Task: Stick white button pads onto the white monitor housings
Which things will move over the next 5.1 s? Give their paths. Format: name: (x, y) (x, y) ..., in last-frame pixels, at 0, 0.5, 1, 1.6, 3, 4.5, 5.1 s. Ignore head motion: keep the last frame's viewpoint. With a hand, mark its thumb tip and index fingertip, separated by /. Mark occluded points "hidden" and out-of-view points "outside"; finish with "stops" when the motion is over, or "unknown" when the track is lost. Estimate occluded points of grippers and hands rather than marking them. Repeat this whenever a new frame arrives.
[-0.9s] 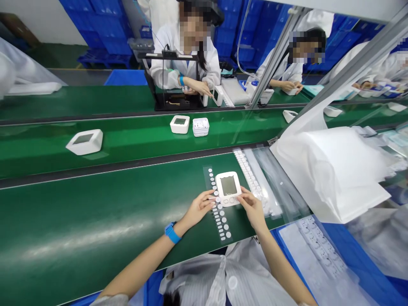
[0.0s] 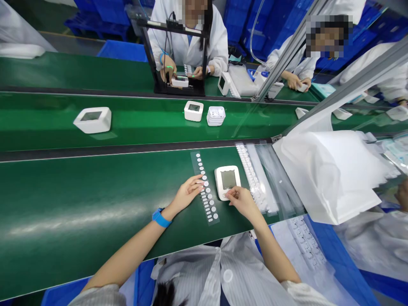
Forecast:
left hand: (203, 188)/(203, 176) (203, 187)/(203, 176) (203, 187)/(203, 176) (203, 187)/(204, 176) (211, 198)/(210, 180) (209, 197)/(209, 188) (205, 190)/(202, 182)
right hand: (226, 194)/(228, 197) (225, 194)/(228, 198) (226, 194)/(228, 198) (226, 194)/(231, 195) (226, 194)/(232, 195) (211, 194)/(209, 196) (237, 192)/(239, 194)

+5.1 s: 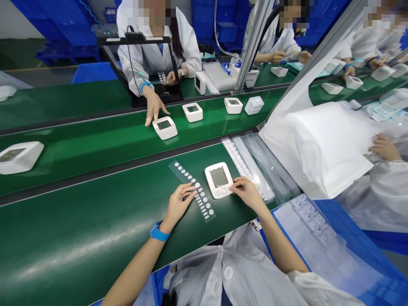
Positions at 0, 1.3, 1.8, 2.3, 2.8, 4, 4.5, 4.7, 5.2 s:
clear strip of white button pads: (196, 189) (195, 189) (196, 190) (200, 191) (207, 198) (202, 199) (181, 184) (180, 184) (178, 185)
white monitor housing: (219, 180) (220, 179) (219, 180) (219, 179) (219, 179) (212, 164) (195, 106) (189, 85) (188, 84)
left hand: (197, 193)/(193, 185) (197, 193)/(193, 184) (196, 192)/(193, 184) (201, 196)/(198, 186) (208, 201)/(209, 185) (200, 198)/(201, 181) (178, 189)/(179, 178) unknown
right hand: (229, 187)/(232, 189) (231, 186)/(234, 183) (230, 186)/(232, 182) (230, 187)/(230, 180) (232, 182)/(230, 187) (226, 169)/(223, 162) unknown

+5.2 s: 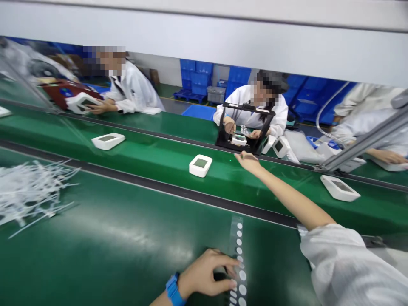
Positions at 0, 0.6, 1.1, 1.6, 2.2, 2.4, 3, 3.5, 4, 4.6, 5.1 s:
clear strip of white button pads: (240, 270) (237, 300) (241, 290) (251, 297) (250, 297) (248, 287) (245, 285) stops
white monitor housing: (200, 165) (215, 179) (284, 300) (283, 295) (279, 281) stops
left hand: (237, 288)/(243, 267) (238, 301)/(245, 279) (240, 292)/(245, 268) outside/(252, 275) outside/(251, 281) (249, 298)/(249, 276) (247, 295)/(248, 273) stops
right hand: (235, 154)/(240, 156) (216, 190)/(217, 164) (295, 285)/(263, 267) (294, 294)/(277, 278) (258, 304)/(251, 303) outside (273, 302)/outside (271, 302)/outside (271, 301)/outside (270, 301)/(272, 303) (275, 303)/outside

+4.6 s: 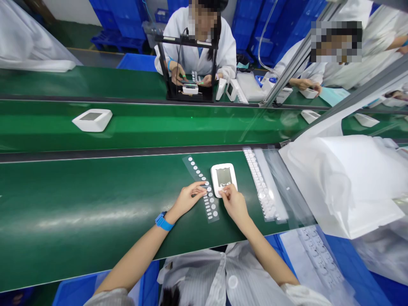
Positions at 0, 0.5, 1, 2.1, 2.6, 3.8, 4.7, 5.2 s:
left hand: (206, 193)/(207, 184) (206, 193)/(207, 183) (206, 193)/(207, 183) (211, 199)/(211, 186) (209, 195)/(208, 183) stops
right hand: (222, 191)/(224, 192) (223, 190)/(227, 194) (223, 191)/(227, 194) (213, 196)/(209, 196) (213, 202)/(210, 203) (234, 189)/(236, 191) (235, 189)/(235, 192) (235, 189)/(237, 189)

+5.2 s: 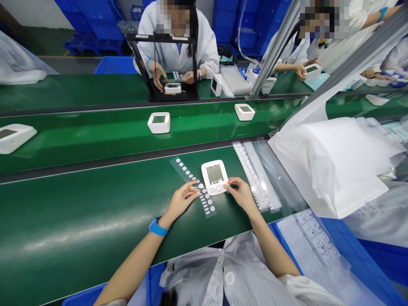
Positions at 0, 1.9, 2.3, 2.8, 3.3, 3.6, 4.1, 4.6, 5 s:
clear strip of white button pads: (198, 188) (181, 173) (180, 183) (184, 179) (176, 180) (171, 181) (179, 185) (194, 183) (195, 184)
white monitor housing: (215, 177) (203, 86) stops
white monitor housing: (14, 138) (14, 138) (14, 138) (14, 138) outside outside (206, 186) (220, 180) (219, 178)
left hand: (199, 194)/(199, 182) (179, 191)/(186, 181) (184, 193)/(189, 184) (183, 190)/(185, 184) (178, 185)/(178, 184) (169, 185)/(174, 177) (183, 190)/(175, 166) (193, 187)/(195, 177) (195, 188)/(196, 179)
right hand: (225, 184)/(228, 184) (200, 77)/(202, 78) (176, 115)/(175, 108) (94, 140)/(71, 138) (69, 147)/(44, 146) (75, 147)/(52, 110) (206, 168)/(207, 162) (203, 184)/(201, 180) (201, 189)/(196, 191)

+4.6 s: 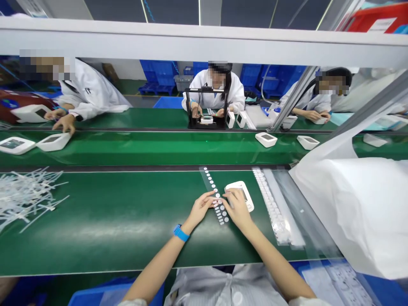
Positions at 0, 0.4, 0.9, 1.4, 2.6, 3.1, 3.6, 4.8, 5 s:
right hand: (224, 198)/(222, 195) (221, 203)/(217, 204) (220, 207)/(217, 208) (242, 207)/(243, 210) (240, 208)/(241, 211) (240, 208)/(244, 208) (241, 208)/(246, 206) (252, 203)/(252, 206) (251, 203)/(250, 206)

